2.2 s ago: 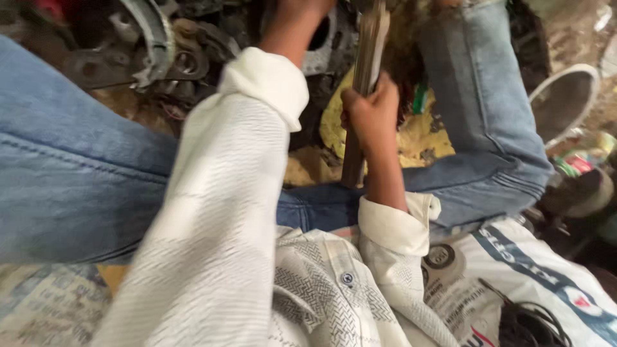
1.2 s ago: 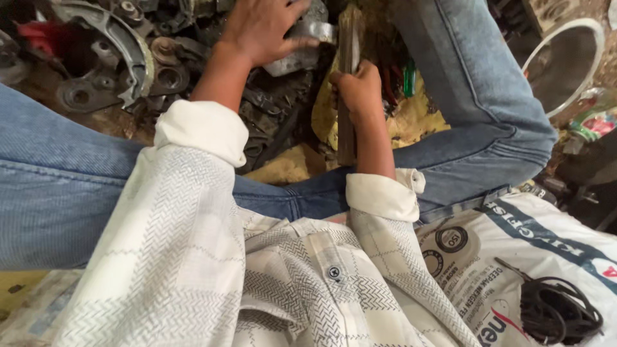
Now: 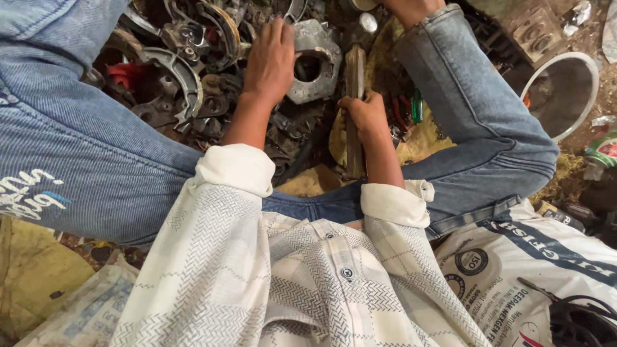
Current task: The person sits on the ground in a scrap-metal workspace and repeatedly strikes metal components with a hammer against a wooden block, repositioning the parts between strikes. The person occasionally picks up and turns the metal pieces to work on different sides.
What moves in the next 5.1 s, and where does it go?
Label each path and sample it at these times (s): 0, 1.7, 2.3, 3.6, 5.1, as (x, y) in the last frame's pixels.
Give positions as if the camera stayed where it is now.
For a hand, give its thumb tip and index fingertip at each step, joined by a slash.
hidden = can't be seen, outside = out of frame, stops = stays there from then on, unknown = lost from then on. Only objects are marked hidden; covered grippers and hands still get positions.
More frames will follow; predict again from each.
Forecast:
wooden-handled hammer: (356, 87) (418, 74) (355, 76) (412, 53) (342, 100)
curved metal brake shoe: (292, 13) hidden outside (301, 2) (318, 45)
left hand: (295, 49)/(287, 28) (304, 50)/(309, 44) (283, 47)/(291, 16) (301, 41)/(302, 11) outside
right hand: (341, 101)/(346, 100) (399, 87)/(410, 78) (341, 96)/(346, 90) (390, 75)/(396, 59) (419, 85)/(482, 74)

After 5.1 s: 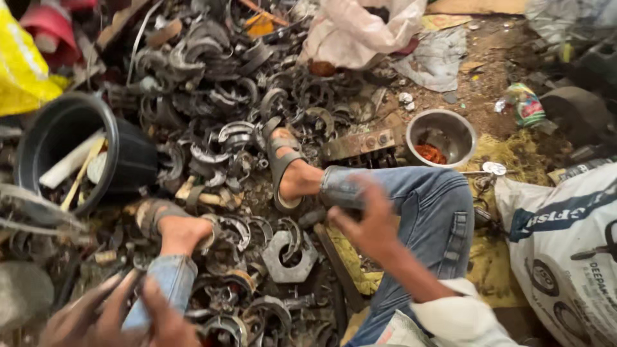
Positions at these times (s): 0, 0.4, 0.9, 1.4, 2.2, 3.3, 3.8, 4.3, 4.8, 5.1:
wooden-handled hammer: (333, 255) (333, 255) (333, 255) (333, 255) (346, 252) (343, 251) (326, 205) (343, 185) (336, 216) (341, 217)
left hand: (169, 233)/(125, 233) (211, 224)/(193, 216) (212, 224)/(195, 215) (209, 232)/(193, 223) (210, 235)/(194, 227) (220, 232)/(206, 227) (377, 251)/(361, 250) (368, 238)/(346, 228) (368, 257)/(359, 260) (370, 275)/(351, 265)
right hand: (337, 213)/(356, 181) (277, 189)/(269, 164) (287, 192)/(277, 168) (295, 196)/(286, 172) (350, 266)/(353, 242) (334, 246)/(335, 248) (323, 232)/(326, 228) (338, 221)/(341, 219) (340, 247)/(344, 248) (340, 248)/(346, 246)

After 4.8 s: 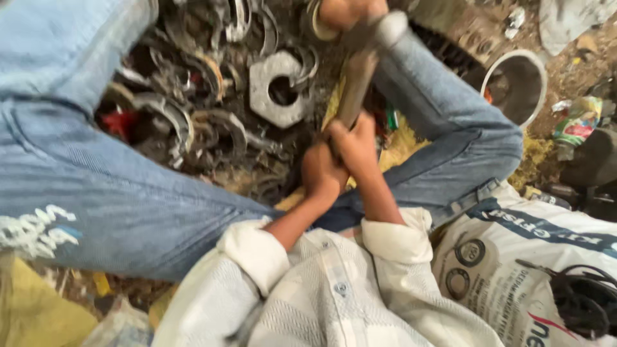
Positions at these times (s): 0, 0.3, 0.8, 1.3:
wooden-handled hammer: (354, 92) (354, 96) (356, 119) (356, 119)
left hand: (348, 152)/(336, 147) (338, 167)/(326, 147) (210, 68)/(179, 33) outside
right hand: (333, 124)/(334, 128) (328, 124)/(332, 125) (395, 57)/(435, 19) (316, 5)/outside

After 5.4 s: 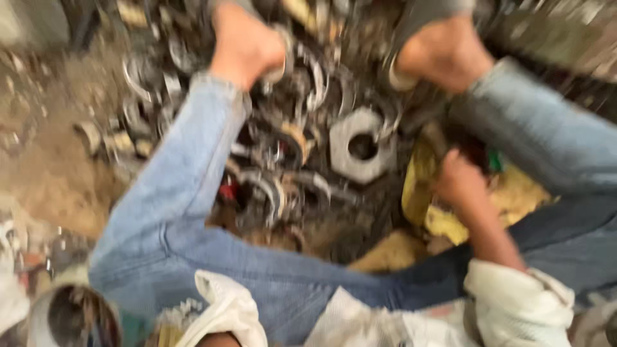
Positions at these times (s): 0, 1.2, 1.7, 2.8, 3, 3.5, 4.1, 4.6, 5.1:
wooden-handled hammer: (441, 154) (438, 140) (424, 154) (421, 151) (422, 148) (415, 154) (422, 134) (410, 151) (413, 149)
curved metal brake shoe: (390, 116) (363, 109) (368, 104) (356, 105) (358, 103) (357, 113) (357, 111) (354, 113) (360, 111)
left hand: (292, 11)/outside (352, 126)/(351, 106) (356, 124)/(355, 93) (341, 123)/(339, 101) (338, 123)/(339, 101) (338, 126)/(336, 104) (342, 126)/(336, 108) (342, 124)/(336, 103) (341, 125)/(332, 89)
right hand: (429, 178)/(466, 134) (429, 156)/(446, 150) (406, 157)/(413, 159) (402, 149)/(416, 154) (402, 149)/(412, 148) (399, 156)/(407, 143) (413, 154)/(416, 138) (395, 161)/(404, 147) (398, 157)/(408, 141)

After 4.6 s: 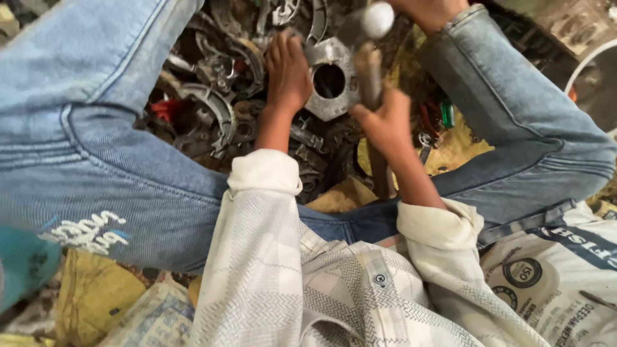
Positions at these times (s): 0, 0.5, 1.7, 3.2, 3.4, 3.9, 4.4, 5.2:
wooden-handled hammer: (371, 96) (375, 94) (366, 108) (372, 111) (395, 90) (401, 81) (416, 77) (377, 109)
curved metal brake shoe: (316, 53) (322, 53) (325, 58) (339, 64) (330, 68) (353, 59) (354, 59) (356, 67)
left hand: (302, 64)/(299, 35) (300, 67)/(295, 19) (309, 31)/(289, 0) (323, 78)/(320, 52) (317, 74)/(312, 48) (315, 32)/(296, 13) (316, 30)/(298, 13) unknown
right hand: (355, 105)/(366, 92) (359, 101)/(372, 84) (355, 117)/(369, 105) (364, 90)/(361, 94) (378, 93)/(385, 78) (386, 102)/(393, 84) (398, 89)/(404, 75) (368, 108)/(382, 94)

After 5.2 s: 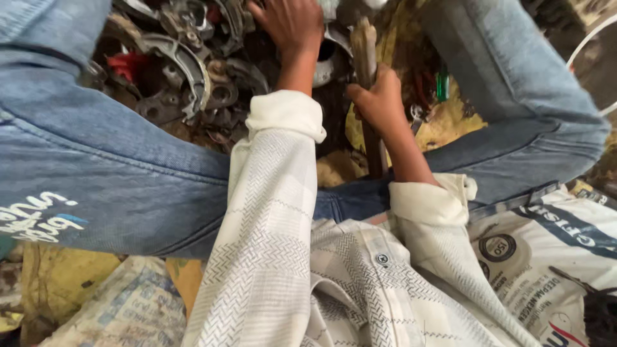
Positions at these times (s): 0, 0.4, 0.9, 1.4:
wooden-handled hammer: (366, 75) (421, 51) (408, 68) (389, 68)
curved metal brake shoe: (347, 26) (348, 30) (335, 54) (345, 29)
right hand: (357, 73)/(374, 59) (386, 58)/(405, 45) (392, 76)/(399, 64) (377, 66)/(380, 67)

